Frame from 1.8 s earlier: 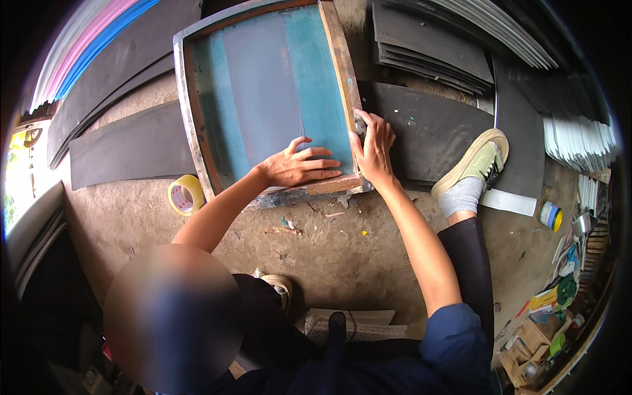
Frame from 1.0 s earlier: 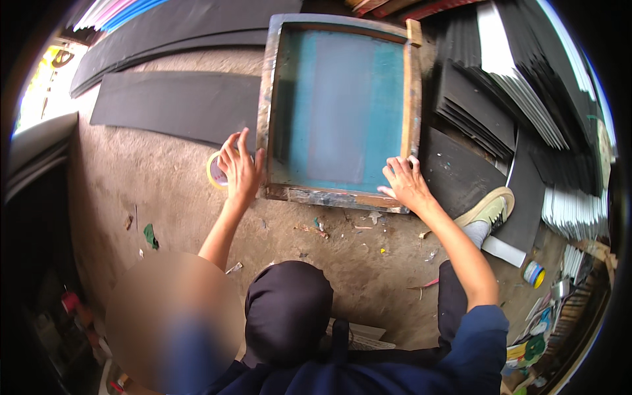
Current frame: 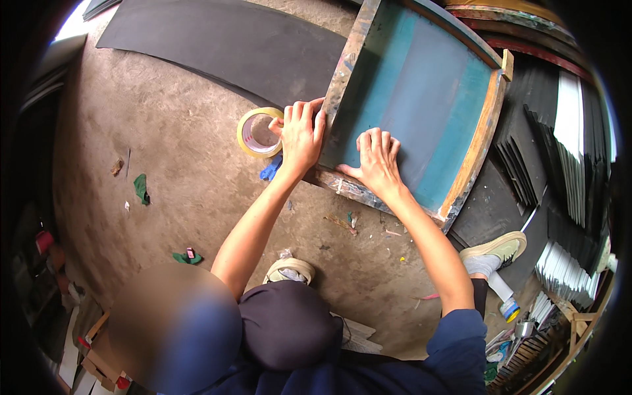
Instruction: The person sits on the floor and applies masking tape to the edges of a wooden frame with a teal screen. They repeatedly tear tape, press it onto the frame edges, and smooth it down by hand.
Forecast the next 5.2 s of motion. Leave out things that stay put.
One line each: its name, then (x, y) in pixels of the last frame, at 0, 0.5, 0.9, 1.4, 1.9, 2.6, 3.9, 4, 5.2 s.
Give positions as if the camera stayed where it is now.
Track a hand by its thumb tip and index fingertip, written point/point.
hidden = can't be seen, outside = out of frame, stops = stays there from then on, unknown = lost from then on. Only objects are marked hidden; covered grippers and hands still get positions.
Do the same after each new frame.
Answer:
left hand: (323, 114)/(321, 101) (323, 115)/(321, 103) (322, 115)/(321, 103) (320, 116)/(319, 105) (343, 196)/(359, 167) (330, 195)/(347, 171) (310, 186)/(324, 171) (310, 186)/(324, 171) (316, 184)/(333, 169)
right hand: (344, 169)/(362, 143) (333, 163)/(350, 133) (351, 171)/(362, 150) (321, 174)/(332, 176) (343, 202)/(356, 180) (391, 218)/(406, 196) (426, 227)/(425, 210) (426, 226)/(425, 210) (430, 224)/(430, 210)

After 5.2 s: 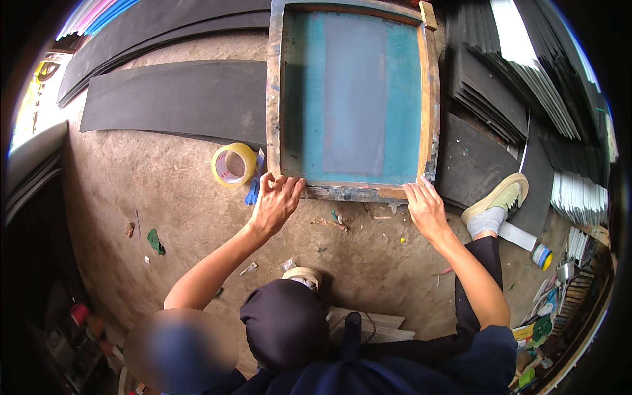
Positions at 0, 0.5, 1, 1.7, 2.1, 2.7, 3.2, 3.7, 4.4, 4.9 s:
yellowish tape roll: (234, 165) (234, 165) (234, 165) (234, 165) (234, 165) (234, 165) (237, 164) (209, 147) (340, 120) (348, 135)
blue utility knife: (256, 182) (256, 182) (256, 182) (256, 182) (256, 182) (256, 182) (256, 182) (256, 182) (460, 149) (435, 153)
left hand: (290, 196)/(300, 178) (275, 148)/(263, 131) (276, 146)/(266, 132) (302, 154)/(318, 132) (389, 173)/(412, 178) (338, 186)/(358, 159) (255, 173)/(245, 155) (225, 174)/(220, 164) (365, 145)/(350, 121) (364, 151)/(355, 134)
right hand: (414, 198)/(408, 184) (359, 168)/(374, 148) (302, 159)/(308, 128) (415, 148)/(420, 124) (417, 137)/(432, 121) (421, 136)/(435, 122) (310, 129)/(307, 114) (287, 168)/(281, 142) (449, 154)/(465, 147) (427, 152)/(446, 147)

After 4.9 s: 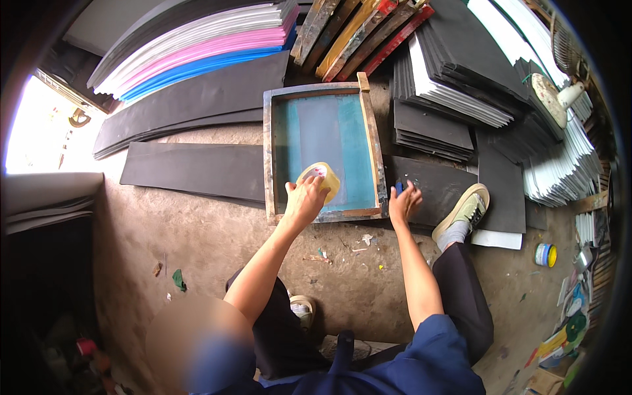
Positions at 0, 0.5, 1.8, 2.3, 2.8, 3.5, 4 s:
yellowish tape roll: (319, 183) (325, 179) (255, 199) (250, 217) (250, 218) (260, 221) (270, 221)
clear tape strip: hidden hidden (338, 177) (326, 213) stops
left hand: (328, 189)/(322, 180) (325, 185)/(318, 179) (254, 189)/(248, 195) (261, 203)/(249, 207) (262, 204)/(248, 207) (270, 212)/(257, 212) (276, 213)/(263, 213)
right hand: (390, 190)/(405, 181) (339, 169)/(343, 167) (419, 150)/(421, 151) (384, 205)/(389, 209) (382, 207)/(389, 210) (384, 210)/(399, 214) (295, 232)/(286, 207)

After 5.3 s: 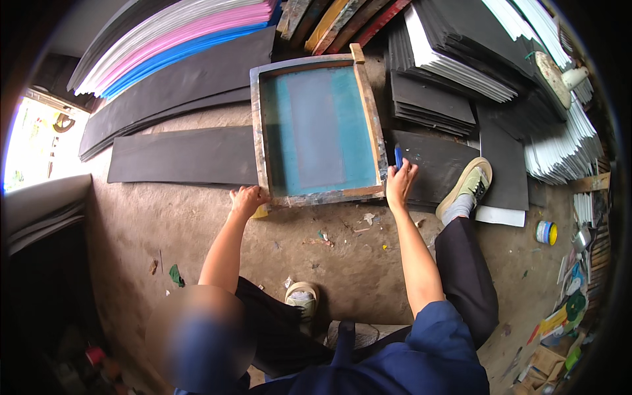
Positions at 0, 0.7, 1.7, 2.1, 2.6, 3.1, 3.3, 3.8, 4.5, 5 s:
wooden frame with teal screen: (317, 128) (317, 128) (317, 128) (317, 128) (317, 128) (317, 128) (317, 128) (317, 128) (317, 130) (303, 123)
yellowish tape roll: (258, 209) (263, 209) (266, 211) (243, 223) (226, 197) (221, 167) (225, 163) (219, 165) stops
blue utility knife: (398, 161) (284, 217) (293, 188) (296, 186) (279, 175) (247, 165) stops
left hand: (271, 199)/(260, 194) (279, 198)/(270, 194) (274, 200)/(264, 199) (251, 212)/(242, 212) (234, 205)/(224, 192) (238, 178)/(231, 169) (240, 174)/(233, 165) (238, 202)/(233, 187) (273, 170)/(259, 161) (265, 167)/(250, 162)
right hand: (392, 167)/(403, 158) (279, 210)/(289, 208) (287, 195)/(300, 188) (290, 195)/(302, 186) (273, 173)/(279, 161) (250, 163)/(251, 152) (258, 160)/(252, 151) (380, 144)/(386, 130) (379, 154)/(391, 141) (366, 135)/(377, 121)

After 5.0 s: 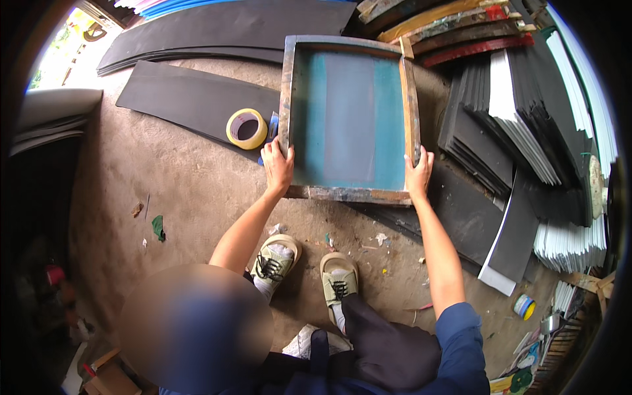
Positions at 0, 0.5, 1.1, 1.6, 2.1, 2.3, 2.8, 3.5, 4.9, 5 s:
clear tape strip: (348, 195) (347, 195) (349, 206) (327, 209) (326, 214) (321, 217) (471, 345) (470, 192) (359, 171) (360, 179)
left hand: (291, 149)/(277, 139) (290, 194)/(294, 176) (291, 189)/(291, 184) (284, 198)/(279, 169) (291, 191)/(300, 173) (284, 183)/(297, 170) (381, 215)/(396, 140) (323, 171)/(317, 137) (292, 161)/(287, 168) (293, 165)/(287, 172)
right hand: (406, 156)/(422, 146) (403, 193)/(405, 188) (410, 203)/(414, 199) (376, 220)/(380, 216) (365, 222)/(372, 218) (375, 218)/(383, 213) (587, 224)/(598, 186) (543, 193)/(554, 184) (429, 161)/(431, 166) (425, 164)/(428, 169)

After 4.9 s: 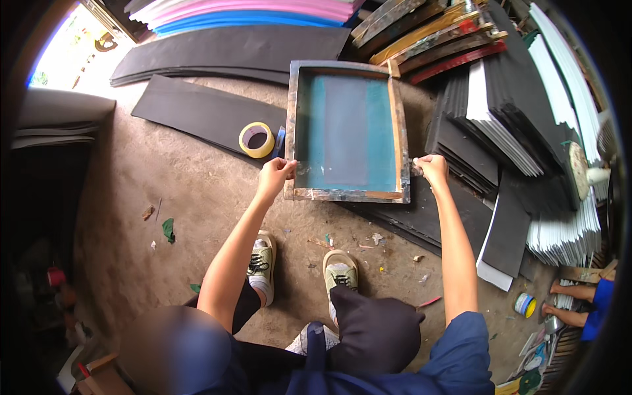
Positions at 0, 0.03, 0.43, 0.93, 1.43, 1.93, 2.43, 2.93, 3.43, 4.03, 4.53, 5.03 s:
clear tape strip: (354, 169) (355, 176) (347, 190) (347, 189) (348, 179) (347, 182) (346, 184) (347, 186) (347, 187) (346, 188) stops
left hand: (297, 161)/(292, 168) (297, 165)/(292, 172) (295, 181)/(292, 179) (297, 179)/(292, 176) (292, 169)/(287, 173) (295, 171)/(286, 168) (296, 179)/(292, 174) (296, 178)/(296, 178) (297, 182)/(295, 180) (296, 190)/(291, 174) (293, 192)/(292, 168) (318, 205)/(331, 171)
right hand: (416, 160)/(418, 165) (413, 164)/(416, 168) (401, 181)/(403, 177) (401, 182)/(402, 179) (412, 164)/(417, 167) (403, 174)/(407, 174) (400, 182)/(399, 180) (398, 187)/(394, 184) (397, 189)/(393, 186) (398, 193)/(395, 188) (396, 187)/(392, 180) (346, 209)/(344, 190)

